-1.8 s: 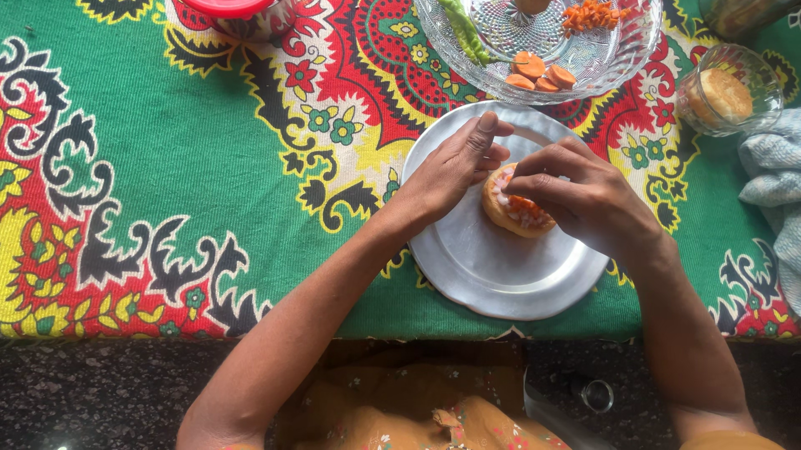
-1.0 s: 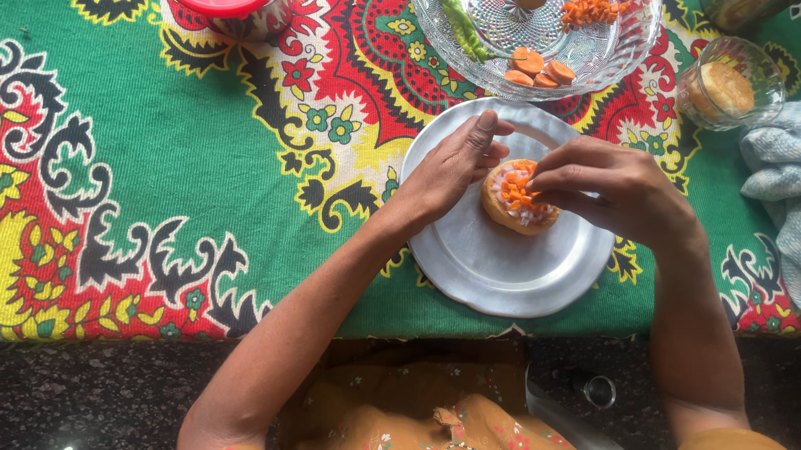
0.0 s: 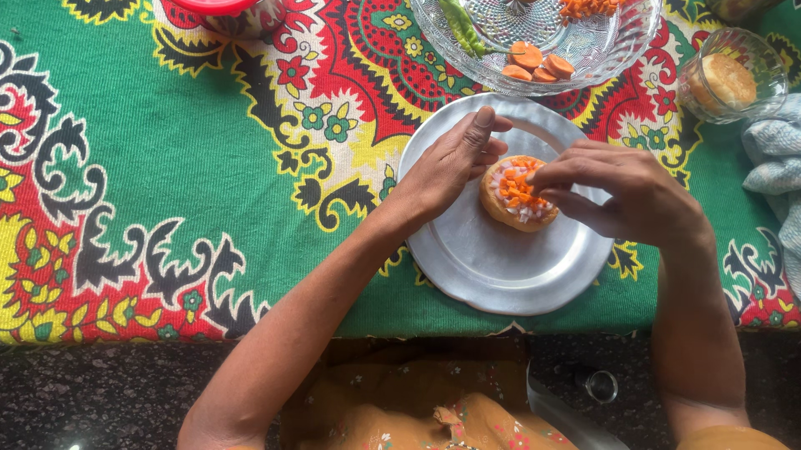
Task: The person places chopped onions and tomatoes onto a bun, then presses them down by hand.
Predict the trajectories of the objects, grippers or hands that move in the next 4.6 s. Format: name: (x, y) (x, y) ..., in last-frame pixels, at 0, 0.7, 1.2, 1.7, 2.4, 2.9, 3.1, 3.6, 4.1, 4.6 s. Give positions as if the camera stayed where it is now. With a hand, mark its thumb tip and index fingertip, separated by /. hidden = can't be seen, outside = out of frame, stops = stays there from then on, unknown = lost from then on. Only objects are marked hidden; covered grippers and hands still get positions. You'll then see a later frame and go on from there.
bun half topped with chopped vegetables: (519, 194) (519, 194) (530, 196) (547, 160) (548, 156) (561, 160) stops
pinch of chopped carrot: (521, 186) (557, 159) stops
left hand: (479, 115)/(506, 129) (501, 131)/(504, 123) (485, 216)/(535, 123) (482, 182)/(520, 85) (486, 196)/(495, 107) stops
right hand: (547, 202)/(538, 180) (576, 185)/(579, 152) (550, 225)/(557, 131) (543, 190)/(540, 88) (548, 129)/(540, 107) (541, 128)/(532, 110) (544, 126)/(533, 112) outside outside outside

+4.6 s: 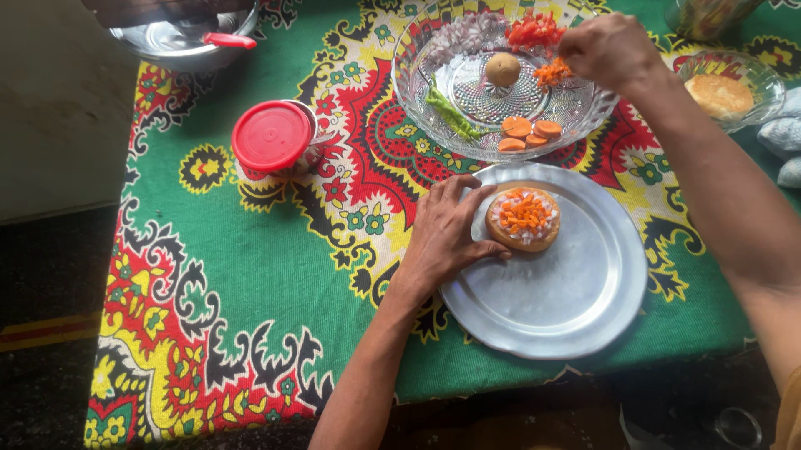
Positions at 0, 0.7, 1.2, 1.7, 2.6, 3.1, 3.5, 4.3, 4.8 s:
right hand: (567, 56)/(564, 54) (568, 209)/(557, 195) (571, 202)/(551, 188) (565, 214)/(555, 200) (560, 209)/(554, 198) (565, 205)/(555, 192) (559, 198)/(555, 179) (547, 200)/(539, 158) (545, 205)/(533, 167)

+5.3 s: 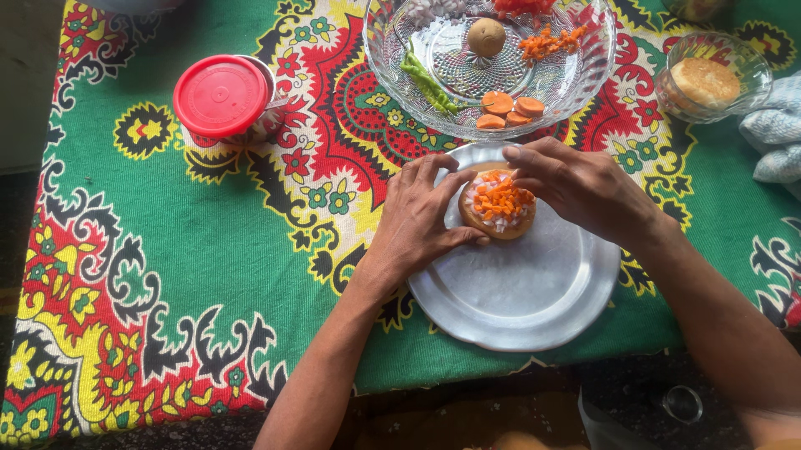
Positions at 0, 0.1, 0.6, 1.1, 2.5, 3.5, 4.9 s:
right hand: (518, 190)/(511, 149) (521, 186)/(521, 138) (537, 165)/(532, 154) (527, 168)/(534, 120) (517, 183)/(529, 111) (555, 145)/(538, 141) (530, 178)/(523, 170)

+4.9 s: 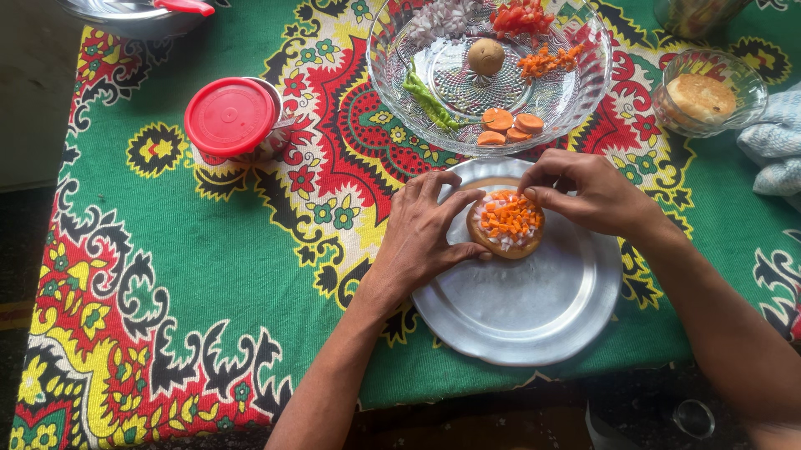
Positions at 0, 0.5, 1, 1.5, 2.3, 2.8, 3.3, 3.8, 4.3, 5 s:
left hand: (485, 259)/(480, 193) (488, 254)/(480, 188) (494, 251)/(485, 186) (495, 252)/(486, 186) (495, 251)/(486, 187) (496, 254)/(488, 189) (498, 255)/(488, 189) (492, 249)/(490, 182) (485, 241)/(492, 187) (487, 241)/(495, 191)
right hand: (529, 196)/(522, 188) (561, 137)/(555, 126) (580, 46)/(570, 30) (574, 48)/(566, 47) (558, 216)/(546, 201) (547, 222)/(533, 211) (532, 199)/(523, 188) (506, 196)/(497, 190) (509, 199)/(491, 197) (513, 200)/(489, 199)

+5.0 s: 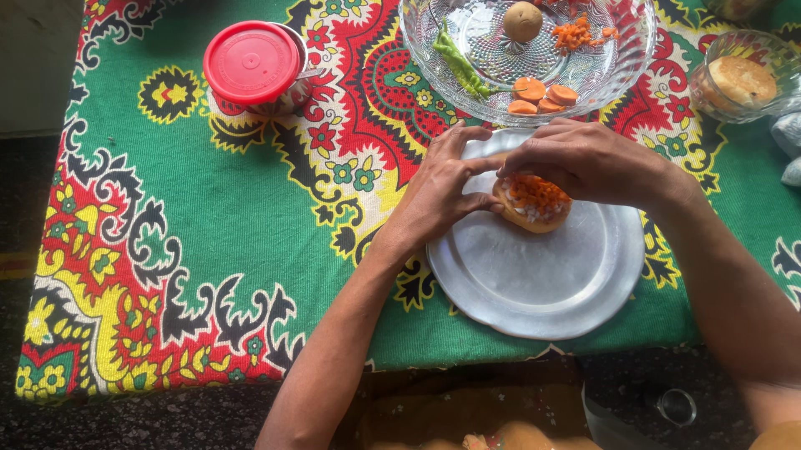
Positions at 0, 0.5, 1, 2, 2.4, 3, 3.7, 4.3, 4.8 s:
plain toasted bun half: (740, 81) (740, 81) (740, 81) hidden hidden (532, 285) (514, 240) stops
round steel plate: (534, 234) (534, 234) (534, 234) (534, 234) (534, 234) (534, 234) (561, 227) (575, 251) (575, 251)
left hand: (499, 213)/(513, 162) (498, 213)/(512, 160) (498, 208)/(506, 160) (510, 175)/(503, 153) (491, 147)/(498, 145) (486, 142)/(495, 136) (484, 117)/(489, 114) (416, 120)/(456, 125) (415, 129)/(411, 150)
right hand: (531, 172)/(507, 169) (521, 178)/(504, 159) (689, 58)/(681, 53) unknown

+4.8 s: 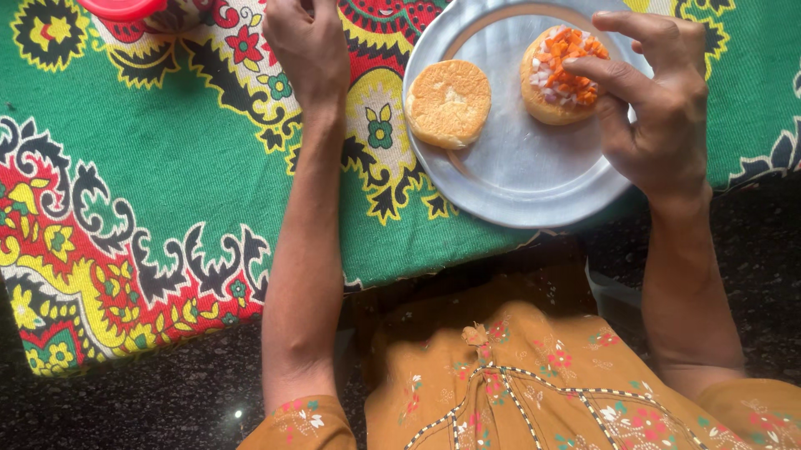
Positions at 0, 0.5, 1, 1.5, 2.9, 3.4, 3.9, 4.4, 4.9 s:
left hand: outside/(331, 16) (389, 12)/(376, 7) outside/(370, 10) unknown
right hand: (611, 81)/(579, 69) (611, 87)/(580, 83) (622, 86)/(589, 79) (607, 79)/(577, 63) (612, 82)/(585, 70) (600, 92)/(580, 86) (610, 90)/(601, 90) (620, 89)/(600, 89) (614, 93)/(594, 87)

